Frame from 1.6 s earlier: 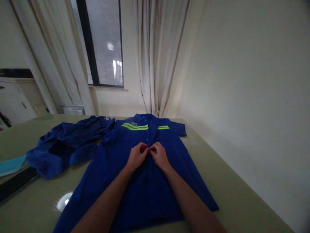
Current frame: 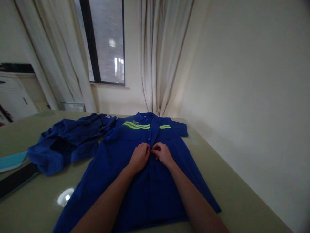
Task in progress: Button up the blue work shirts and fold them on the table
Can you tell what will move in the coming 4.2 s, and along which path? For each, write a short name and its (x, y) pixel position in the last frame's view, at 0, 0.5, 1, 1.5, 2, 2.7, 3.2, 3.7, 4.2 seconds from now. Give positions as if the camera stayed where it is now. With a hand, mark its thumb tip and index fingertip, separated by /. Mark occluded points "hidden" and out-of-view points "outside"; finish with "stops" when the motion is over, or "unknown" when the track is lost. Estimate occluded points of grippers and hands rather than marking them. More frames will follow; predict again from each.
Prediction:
blue work shirt with neon stripes: (151, 162) (150, 162) (150, 161) (150, 175) (150, 173) (151, 175) stops
left hand: (148, 149)/(150, 150) (148, 149)/(148, 151) (148, 149)/(148, 148) (146, 160)/(147, 157) (147, 147)/(148, 147) (147, 145)/(149, 146) (147, 146)/(149, 144) (148, 144)/(148, 142) (145, 145)/(145, 143)
right hand: (150, 150)/(153, 150) (150, 150)/(152, 150) (152, 146)/(151, 150) (151, 148)/(151, 149) (153, 143)/(153, 143) (153, 146)/(151, 144) (151, 144)/(148, 146) (151, 145)/(150, 146) (152, 148)/(149, 145)

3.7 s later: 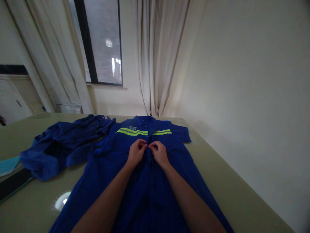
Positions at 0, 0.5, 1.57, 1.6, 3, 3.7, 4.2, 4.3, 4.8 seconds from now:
blue work shirt with neon stripes: (149, 176) (148, 177) (149, 186) (149, 186) (150, 188) (150, 189) (148, 199) stops
left hand: (146, 144)/(146, 143) (143, 146)/(144, 144) (148, 147)/(149, 147) (147, 147)/(148, 147) (145, 144)/(146, 145) (143, 145)/(144, 143) (144, 158)/(146, 150) (144, 155)/(145, 150) (145, 143)/(145, 142)
right hand: (149, 146)/(149, 147) (151, 149)/(147, 146) (151, 143)/(151, 143) (151, 143)/(151, 143) (148, 146)/(147, 146) (149, 145)/(146, 146) (151, 141)/(150, 140) (153, 141)/(151, 139) (152, 139)/(151, 139)

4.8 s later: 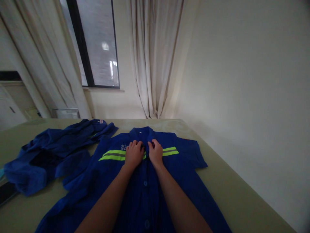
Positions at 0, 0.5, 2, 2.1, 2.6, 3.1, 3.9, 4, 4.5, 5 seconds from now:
left hand: (142, 147)/(142, 146) (140, 147)/(142, 145) (141, 145)/(143, 144) (141, 145)/(143, 144) (142, 144)/(143, 145) (142, 144)/(143, 145) (142, 147)/(143, 145) (142, 147)/(144, 144) (141, 146)/(144, 143) (130, 147)/(132, 144)
right hand: (149, 142)/(148, 142) (147, 141)/(147, 142) (144, 145)/(143, 144) (144, 143)/(142, 146) (145, 145)/(143, 146) (145, 145)/(143, 146) (146, 144)/(145, 145) (146, 144)/(145, 145) (147, 143)/(144, 146) (143, 148)/(144, 141)

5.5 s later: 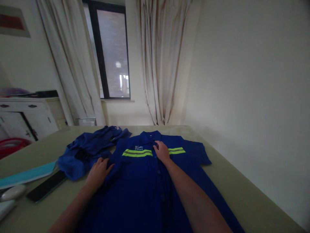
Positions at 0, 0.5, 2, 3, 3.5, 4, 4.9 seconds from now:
blue work shirt with neon stripes: (156, 197) (155, 189) (153, 178) (156, 177) (158, 183) stops
left hand: (111, 164)/(109, 162) (104, 142)/(108, 137) (157, 194)/(157, 183) (159, 182)/(159, 166) (151, 177)/(153, 168) unknown
right hand: (155, 146)/(153, 142) (152, 168)/(152, 156) (157, 160)/(156, 155) (148, 147)/(154, 141) (152, 155)/(153, 148) (155, 167)/(156, 155) (154, 160)/(156, 156)

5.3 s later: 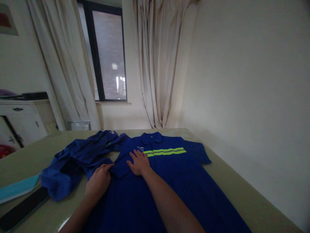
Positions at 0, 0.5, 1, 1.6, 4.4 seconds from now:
blue work shirt with neon stripes: (157, 190) (156, 189) (157, 186) (155, 183) (158, 184)
left hand: (106, 171)/(113, 164) (132, 174)/(130, 163) (171, 180)/(166, 166) (170, 180)/(167, 166) (109, 185)/(106, 181)
right hand: (126, 162)/(129, 153) (186, 149)/(193, 147) (190, 142)/(189, 141) (169, 144)/(173, 141) (198, 164)/(200, 165)

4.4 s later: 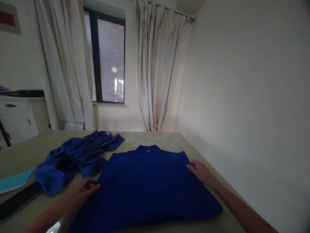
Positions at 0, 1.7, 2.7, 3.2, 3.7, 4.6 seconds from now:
blue work shirt with neon stripes: (148, 184) (145, 180) (143, 179) (140, 168) (143, 165) (137, 182)
left hand: (101, 183)/(99, 180) (105, 181)/(109, 183) unknown
right hand: (186, 166)/(188, 167) (137, 173)/(143, 162) (152, 163)/(157, 156) (151, 146)/(140, 137) (185, 141)/(174, 138) (170, 196)/(161, 172)

